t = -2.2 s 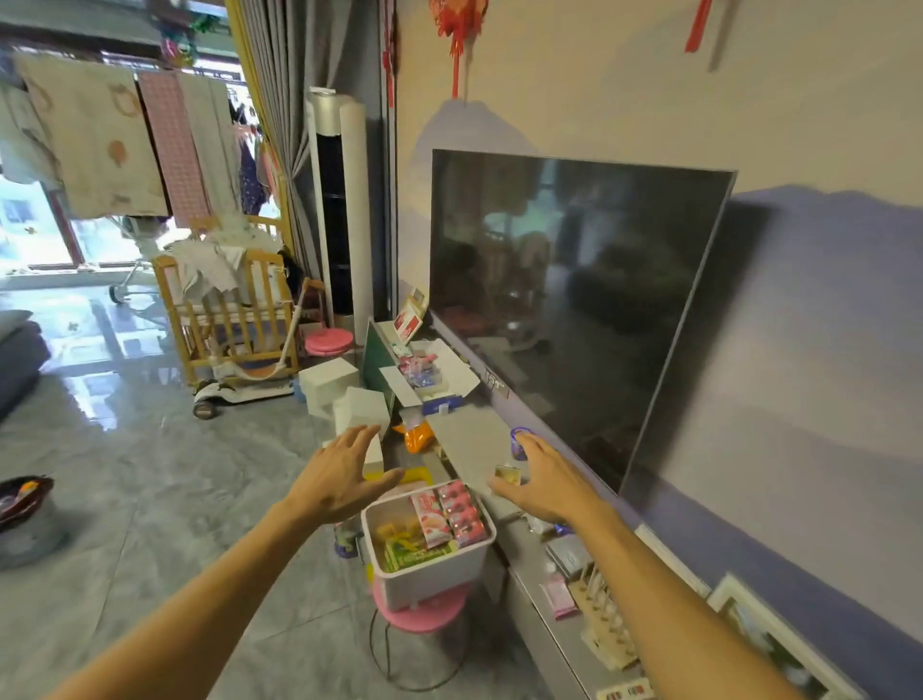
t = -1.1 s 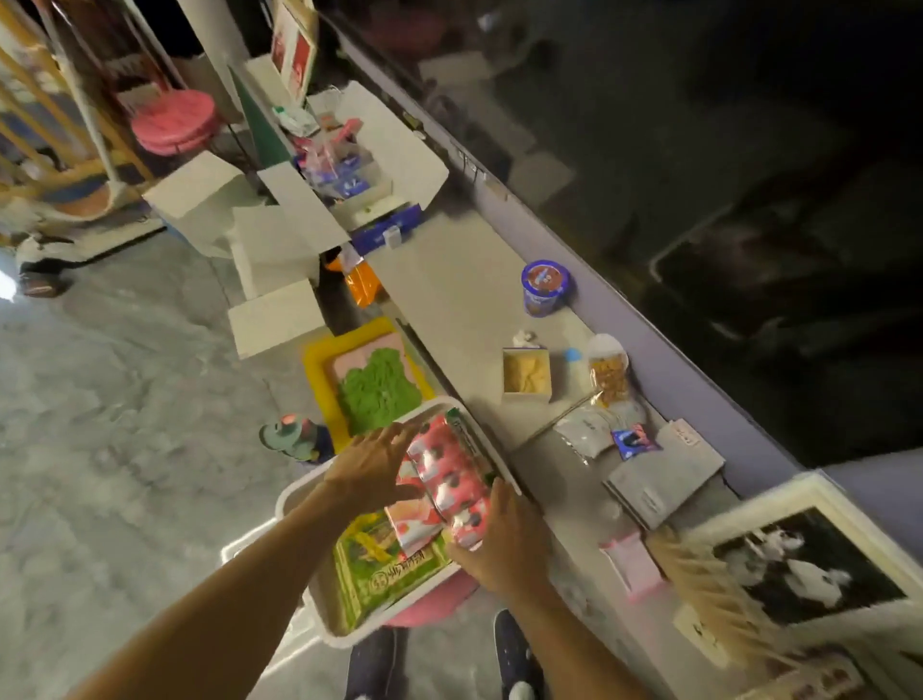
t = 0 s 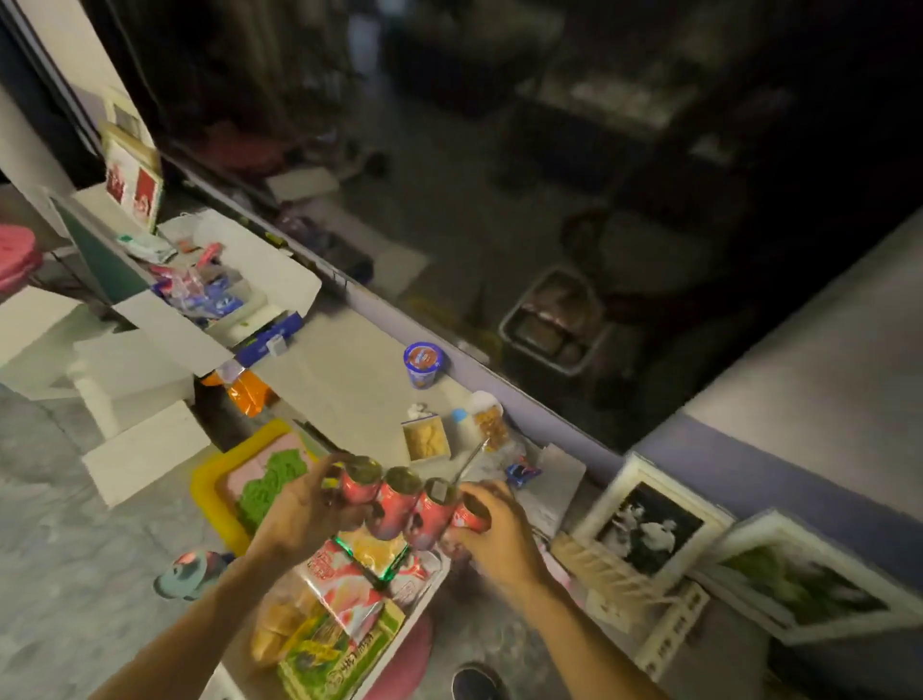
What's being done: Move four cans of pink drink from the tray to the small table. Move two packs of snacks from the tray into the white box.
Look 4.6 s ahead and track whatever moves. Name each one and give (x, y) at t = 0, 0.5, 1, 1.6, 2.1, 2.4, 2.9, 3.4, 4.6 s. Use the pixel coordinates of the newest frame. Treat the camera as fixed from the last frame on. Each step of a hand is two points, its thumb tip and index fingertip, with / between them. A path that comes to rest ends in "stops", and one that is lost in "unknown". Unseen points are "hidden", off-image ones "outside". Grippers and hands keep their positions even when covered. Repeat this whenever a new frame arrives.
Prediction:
four-pack of pink drink cans: (408, 502) (891, 686) outside outside outside outside outside outside hidden
left hand: (367, 518)/(357, 467) (754, 639)/(773, 544) outside outside outside outside outside outside unknown
right hand: (454, 535)/(456, 488) outside unknown

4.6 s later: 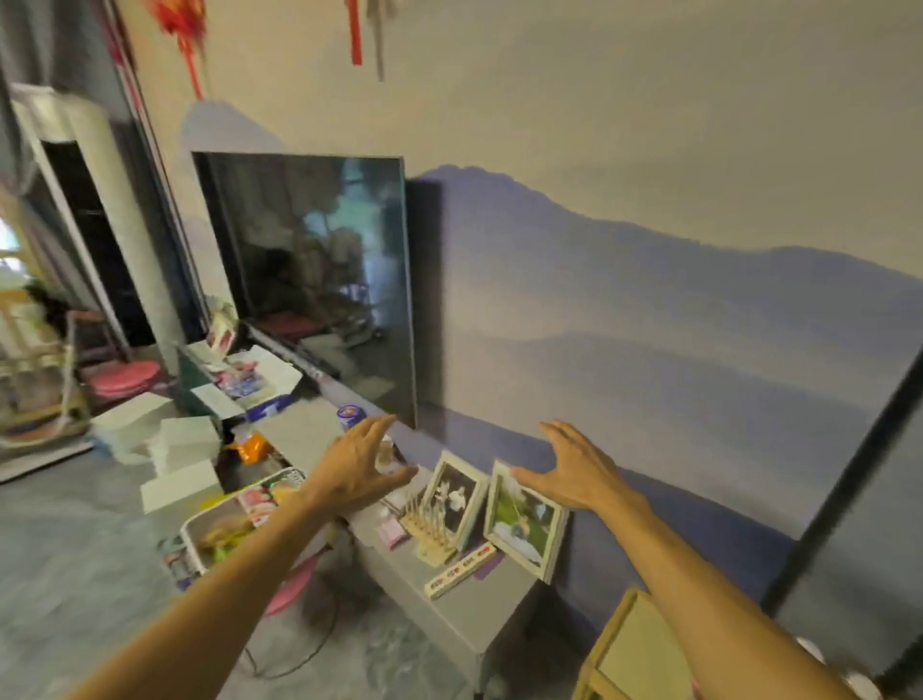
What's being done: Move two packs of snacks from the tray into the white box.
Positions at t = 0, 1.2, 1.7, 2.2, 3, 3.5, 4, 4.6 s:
red and white wafer pack: (260, 504) (260, 504) (260, 504) (267, 514) (231, 432) (287, 359) (465, 440) (788, 680)
green and orange snack pack: (286, 488) (286, 488) (286, 488) (297, 498) (280, 420) (331, 361) (524, 479) outside
left hand: (423, 466)/(398, 413) (244, 432)/(224, 433) (261, 474)/(242, 482) (261, 521)/(259, 521) (231, 442)/(220, 431) (287, 368)/(287, 346) (461, 448)/(471, 419) (783, 679)/(803, 647)
right hand: (509, 467)/(543, 418) (267, 438)/(282, 421) (280, 476)/(279, 461) (291, 500)/(285, 483) (277, 412)/(282, 412) (327, 351)/(345, 358) (529, 468)/(549, 468) outside

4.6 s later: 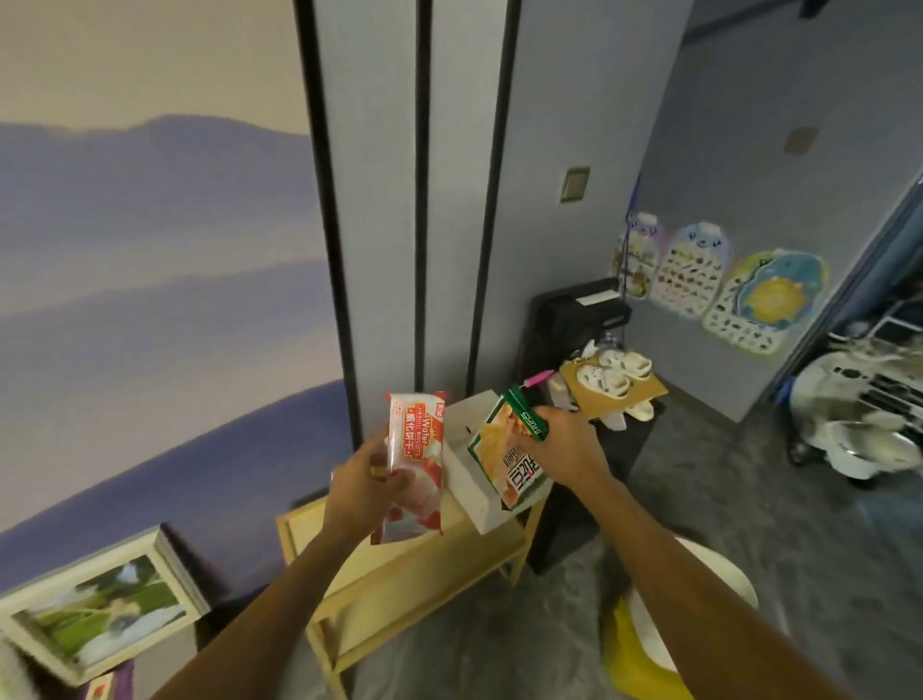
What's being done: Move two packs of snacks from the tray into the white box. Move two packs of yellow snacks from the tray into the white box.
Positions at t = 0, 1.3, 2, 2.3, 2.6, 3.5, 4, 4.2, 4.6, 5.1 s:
red and white wafer pack: (412, 465) (462, 447) (468, 460) (468, 460) (468, 460) hidden hidden hidden hidden hidden
green and orange snack pack: (509, 450) (483, 424) (490, 416) stops
left hand: (410, 467)/(403, 438) (459, 453)/(437, 449) (456, 378)/(419, 365) (437, 334)/(397, 315) (386, 329)/(335, 310) unknown
right hand: (510, 432)/(522, 432) (484, 421)/(486, 420) (480, 369)/(480, 343) (477, 326)/(477, 296) (428, 318)/(425, 280) outside unknown

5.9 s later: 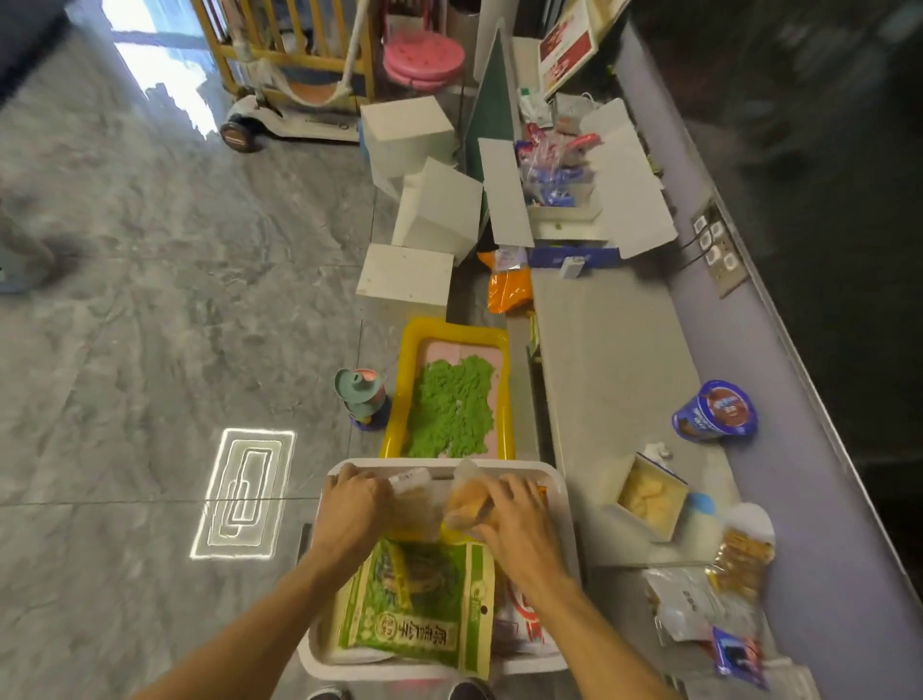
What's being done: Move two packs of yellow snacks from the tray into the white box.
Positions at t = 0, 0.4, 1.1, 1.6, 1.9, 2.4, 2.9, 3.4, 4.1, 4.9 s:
yellow bread snack pack: (408, 508) (440, 488) hidden hidden hidden hidden hidden hidden hidden hidden
yellow bread snack pack: (467, 505) (580, 532) hidden hidden hidden hidden hidden hidden hidden hidden
left hand: (386, 509)/(384, 507) (404, 429)/(409, 446) unknown
right hand: (469, 526)/(476, 473) (584, 513)/(632, 445) unknown

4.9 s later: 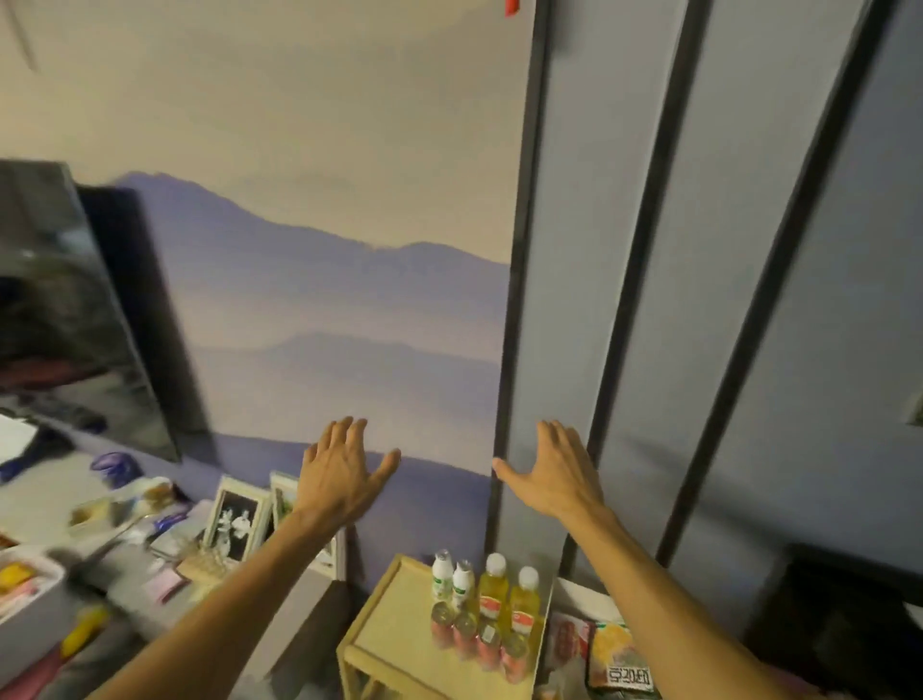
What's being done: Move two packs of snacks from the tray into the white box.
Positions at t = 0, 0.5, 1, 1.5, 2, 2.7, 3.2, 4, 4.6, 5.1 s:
large green snack bag: hidden outside outside outside outside outside outside outside (173, 442) (395, 540)
white snack bag with red and blue print: (27, 592) (27, 592) (27, 592) (27, 592) (27, 592) (34, 603) (5, 593) (14, 408) (228, 493) (455, 655)
left hand: (398, 445)/(363, 419) outside outside outside outside outside outside outside (140, 463)/(167, 449) (354, 561)/(374, 559)
right hand: (493, 458)/(544, 418) (159, 539)/(228, 457) outside outside outside (35, 620)/(14, 603) (11, 581)/(6, 584) (8, 415)/(30, 399) (203, 516)/(246, 488) (442, 693)/(484, 661)

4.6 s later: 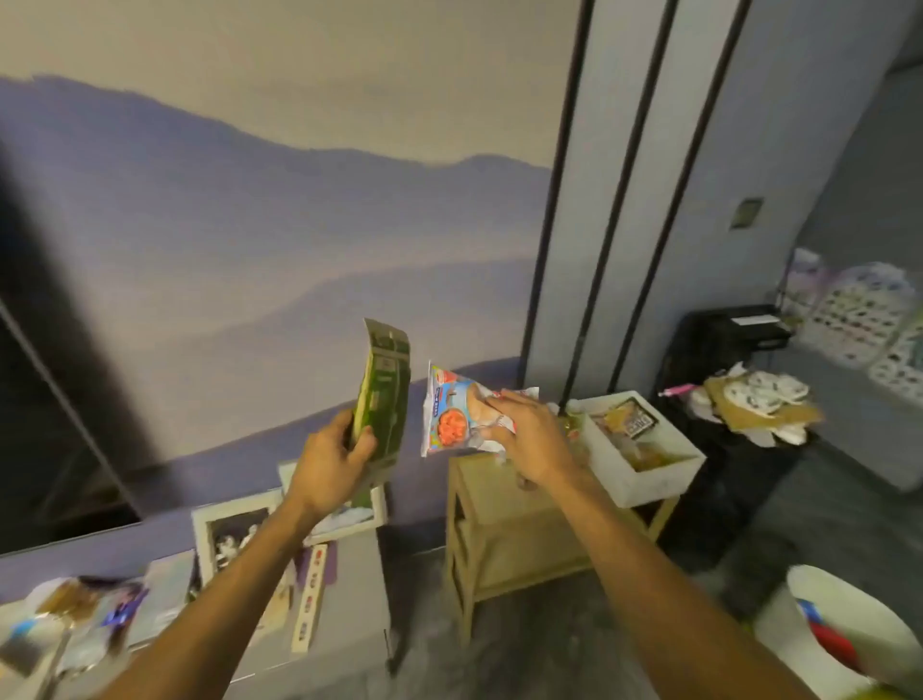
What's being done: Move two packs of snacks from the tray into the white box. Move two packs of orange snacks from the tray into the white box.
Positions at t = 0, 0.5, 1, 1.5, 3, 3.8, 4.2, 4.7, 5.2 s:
large green snack bag: (382, 400) (598, 376) (622, 359) (611, 395) hidden hidden hidden hidden hidden
white snack bag with red and blue print: (466, 413) (664, 411) (666, 388) (642, 419) hidden hidden hidden hidden hidden
left hand: (374, 430)/(372, 412) (591, 398)/(584, 399) (620, 371)/(620, 375) (614, 400)/(616, 403) (533, 408)/(474, 407) outside outside outside outside
right hand: (483, 429)/(488, 397) (685, 421)/(685, 400) (691, 391)/(682, 378) (646, 409)/(633, 403) (547, 379)/(513, 342) (190, 633)/(150, 567) outside outside outside

